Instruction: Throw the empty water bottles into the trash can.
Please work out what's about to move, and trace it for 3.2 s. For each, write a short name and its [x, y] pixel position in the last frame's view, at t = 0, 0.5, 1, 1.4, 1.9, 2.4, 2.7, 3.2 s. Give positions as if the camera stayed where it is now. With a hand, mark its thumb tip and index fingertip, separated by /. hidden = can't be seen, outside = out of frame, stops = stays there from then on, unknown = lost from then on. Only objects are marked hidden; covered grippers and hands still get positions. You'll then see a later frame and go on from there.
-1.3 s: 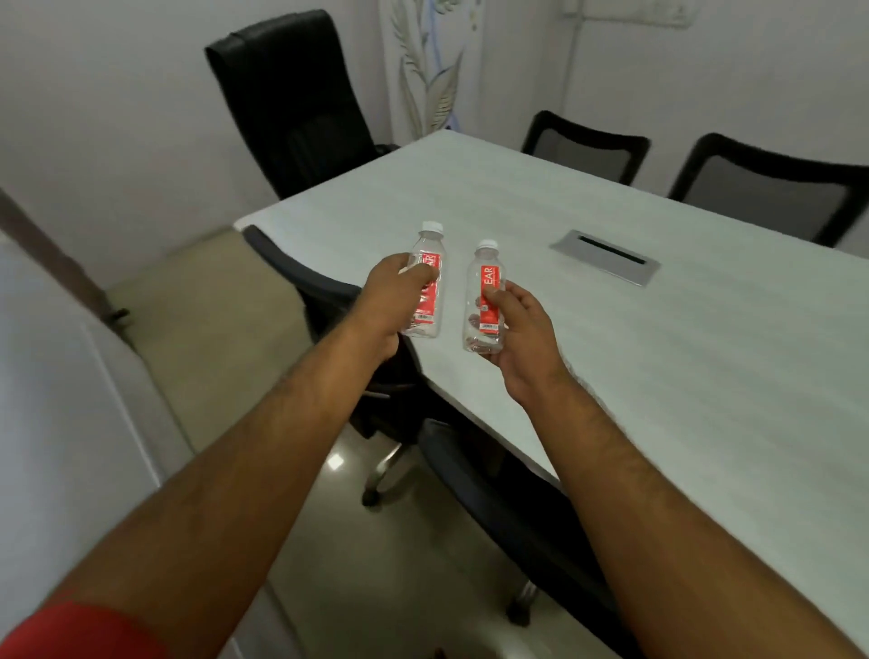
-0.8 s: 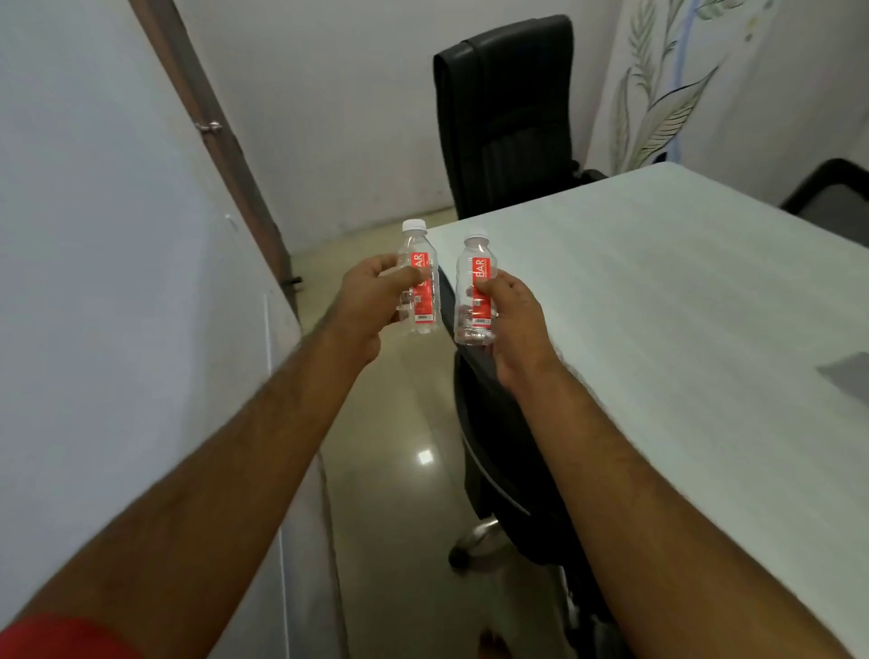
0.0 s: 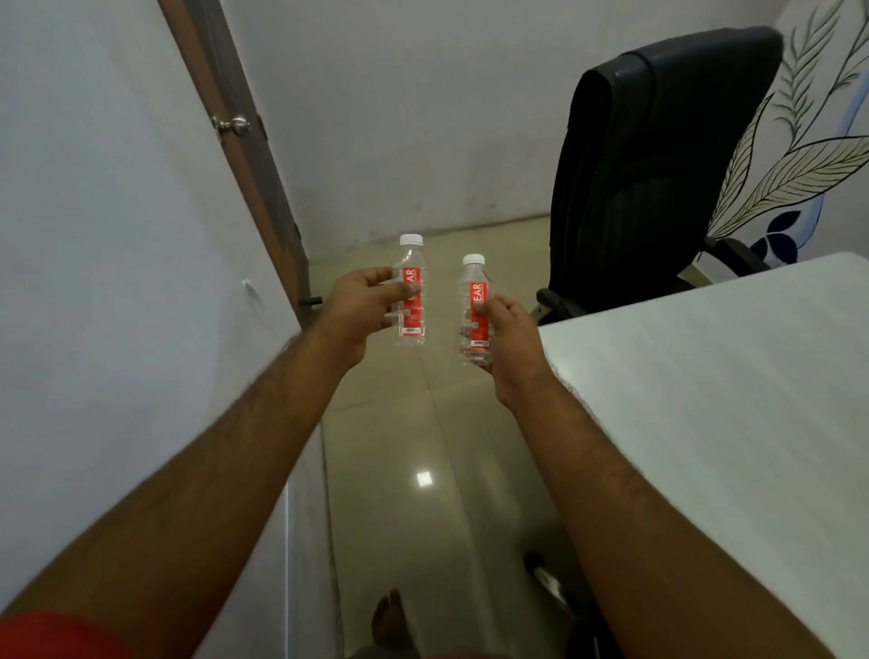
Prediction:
clear plastic bottle with red label: [410, 291] [411, 176] [460, 104] [512, 79] [593, 73] [649, 72] [659, 89] [652, 151]
clear plastic bottle with red label: [475, 310] [444, 188] [485, 117] [531, 87] [606, 85] [659, 79] [670, 98] [659, 154]
left hand: [414, 285]/[409, 279] [414, 163]/[411, 160] [462, 98]/[457, 99] [514, 75]/[514, 77] [600, 65]/[599, 68] [653, 66]/[650, 69] [661, 88]/[662, 85] [657, 148]/[653, 152]
right hand: [480, 303]/[479, 298] [442, 176]/[448, 178] [484, 112]/[489, 116] [530, 82]/[536, 87] [609, 76]/[614, 84] [661, 75]/[664, 79] [671, 96]/[674, 99] [658, 152]/[659, 154]

